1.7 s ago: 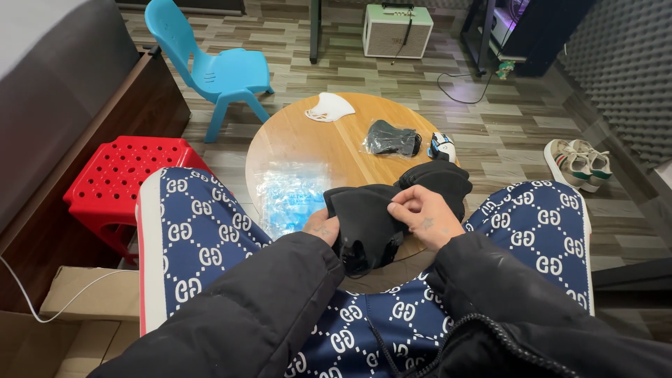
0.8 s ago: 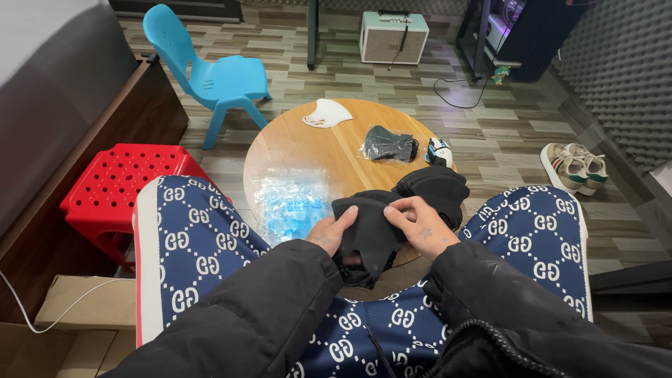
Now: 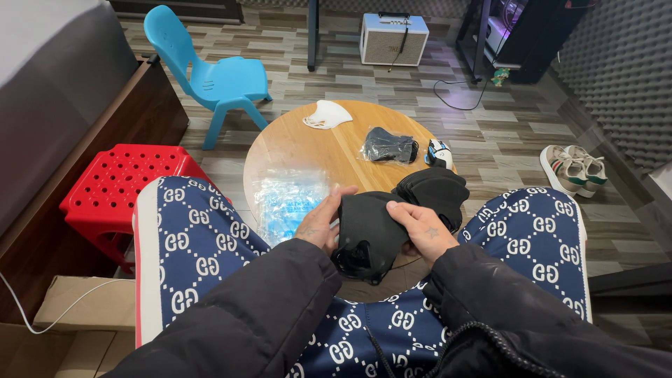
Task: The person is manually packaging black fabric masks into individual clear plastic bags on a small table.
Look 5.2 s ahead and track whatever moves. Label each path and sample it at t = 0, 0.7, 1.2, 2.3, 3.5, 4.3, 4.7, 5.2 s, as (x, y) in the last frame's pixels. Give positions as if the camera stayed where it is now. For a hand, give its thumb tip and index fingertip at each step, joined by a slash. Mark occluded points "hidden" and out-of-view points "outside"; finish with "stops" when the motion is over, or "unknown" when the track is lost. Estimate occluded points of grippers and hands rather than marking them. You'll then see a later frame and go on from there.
bunch of black fabric masks: (370, 230) (346, 222) (347, 222) (338, 216) (366, 231) stops
left hand: (340, 188)/(354, 188) (340, 210)/(320, 218) (344, 209)/(322, 215) (331, 205)/(316, 213) (375, 206)/(359, 213) (338, 188)/(350, 186) (350, 178)/(348, 198) (365, 222)/(352, 224)
right hand: (389, 206)/(383, 216) (392, 211)/(394, 211) (392, 227)/(393, 220) (437, 195)/(436, 191) (384, 213)/(388, 207) (383, 209)/(376, 219) (383, 206)/(377, 211) (374, 212)/(369, 212)

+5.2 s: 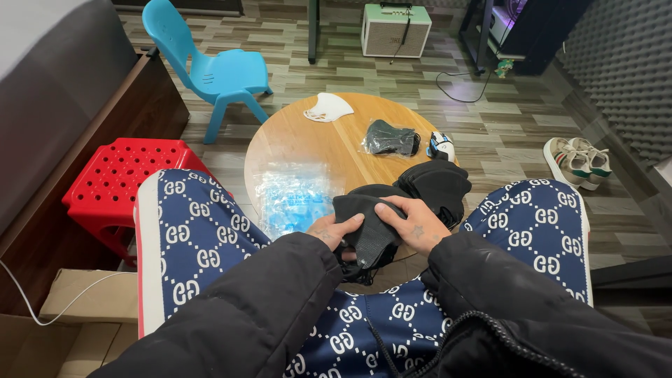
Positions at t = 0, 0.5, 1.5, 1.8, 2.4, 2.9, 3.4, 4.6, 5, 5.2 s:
bunch of black fabric masks: (368, 224) (367, 222) (352, 218) (351, 217) (339, 207) (357, 218) (363, 218) (366, 223) (370, 231) (367, 220)
left hand: (366, 214)/(354, 216) (367, 214)/(356, 214) (350, 206)/(328, 209) (354, 204)/(330, 207) (337, 193)/(316, 198) (355, 202)/(338, 196) (355, 184)/(344, 201) (333, 174)/(350, 180) (359, 206)/(351, 199) (349, 196)/(341, 196)
right hand: (375, 204)/(371, 205) (372, 204)/(368, 206) (400, 213)/(410, 191) (405, 202)/(411, 192) (415, 189)/(413, 183) (380, 205)/(387, 204) (383, 206)/(390, 204) (379, 197)/(377, 213) (373, 196)/(380, 197) (365, 189)/(367, 196)

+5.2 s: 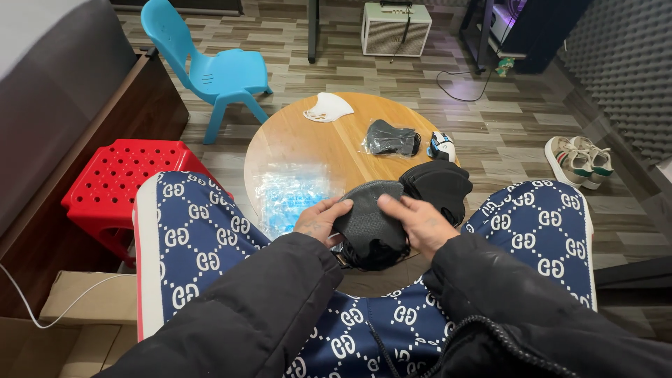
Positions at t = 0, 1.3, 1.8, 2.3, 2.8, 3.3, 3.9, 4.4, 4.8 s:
bunch of black fabric masks: (371, 224) (381, 222) (381, 220) (382, 217) (410, 174) (397, 177) (373, 210) (380, 203) (374, 195)
clear plastic bag: hidden (302, 208) (305, 209) (305, 206) (333, 202) (353, 220) (360, 221) (378, 202) (374, 195)
left hand: (352, 200)/(343, 199) (293, 213)/(288, 214) (301, 208)/(299, 204) (309, 192)/(303, 189) (335, 188)/(328, 182) (359, 195)/(354, 180) (372, 199)/(367, 182) (341, 177)/(323, 168) (364, 182)/(354, 181)
right hand: (368, 193)/(370, 200) (386, 206)/(391, 202) (384, 206)/(389, 200) (387, 205)/(390, 198) (418, 160)/(423, 150) (401, 164)/(398, 150) (389, 204)/(386, 195) (403, 202)/(403, 203) (381, 190)/(384, 190)

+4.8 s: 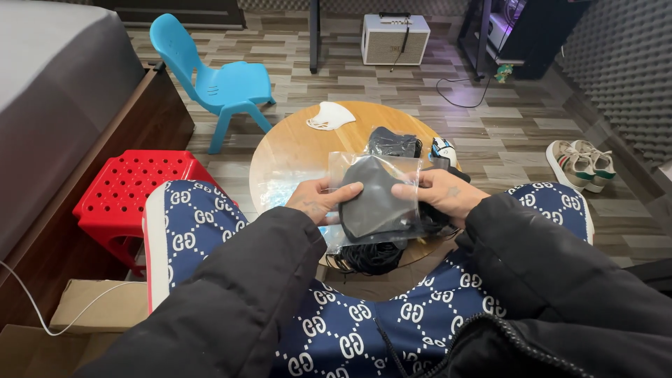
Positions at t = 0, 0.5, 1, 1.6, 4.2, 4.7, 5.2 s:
bunch of black fabric masks: (375, 198) (354, 193) (361, 194) (368, 166) hidden hidden hidden
clear plastic bag: (375, 198) (359, 193) (365, 193) (368, 164) hidden hidden hidden
left hand: (365, 186)/(355, 185) (343, 178)/(330, 181) (352, 180)/(339, 182) (361, 168)/(348, 175) (347, 226)/(338, 225) (344, 231)/(336, 229) (337, 228)/(339, 228)
right hand: (382, 193)/(385, 193) (426, 170)/(430, 169) (400, 183)/(400, 180) (384, 195)/(384, 204) unknown

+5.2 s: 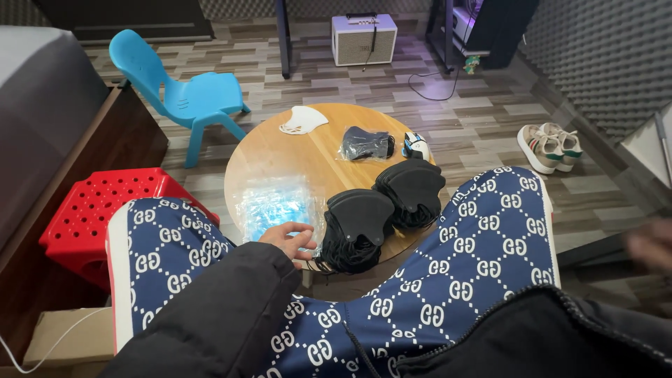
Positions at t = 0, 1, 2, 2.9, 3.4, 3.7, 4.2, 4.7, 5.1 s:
bunch of black fabric masks: (361, 212) (361, 212) (358, 212) (329, 228) (323, 232) (326, 233) (317, 229) (330, 229) (334, 230)
left hand: (309, 230)/(312, 230) (313, 230)/(318, 226) (316, 237)/(319, 233) (336, 209)/(327, 215) (323, 221)/(312, 223) (321, 222)/(311, 223) (310, 210)/(302, 219) (317, 204)/(314, 212) (310, 206)/(302, 216)
right hand: (625, 242)/(626, 251) (374, 229)/(371, 217) (379, 216)/(384, 197) (352, 206)/(352, 203) (375, 227)/(381, 203) (379, 226)/(388, 199) (393, 197)/(391, 194) (357, 214)/(353, 209) (352, 220)/(358, 217)

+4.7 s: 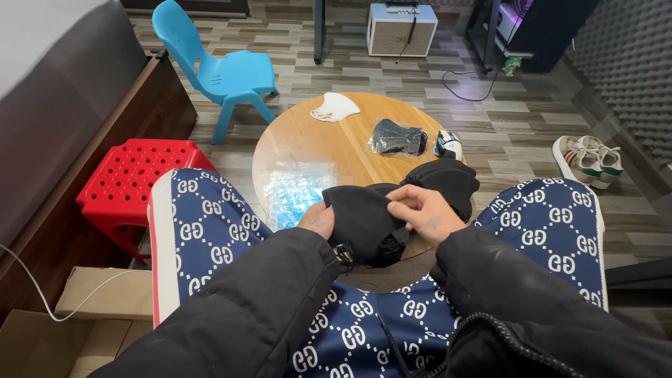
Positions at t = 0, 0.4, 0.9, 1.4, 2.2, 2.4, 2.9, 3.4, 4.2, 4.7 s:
bunch of black fabric masks: (361, 219) (366, 221) (368, 224) (369, 222) (353, 222) (353, 222) (346, 215) (361, 221) (367, 221) (371, 219)
left hand: (351, 193)/(343, 201) (346, 194)/(333, 203) (364, 184)/(361, 192) (364, 171)/(363, 187) (342, 205)/(328, 215) (341, 206)/(327, 216) (333, 197)/(322, 208) (354, 194)/(341, 203) (366, 186)/(350, 203) (342, 178)/(352, 177)
right hand: (391, 207)/(386, 202) (385, 212)/(391, 211) (387, 207)/(383, 208) (388, 203)/(381, 205) (403, 222)/(411, 195) (407, 215)/(417, 195) (436, 193)/(436, 188) (382, 208)/(386, 206) (384, 196)/(383, 194) (387, 197)/(378, 201)

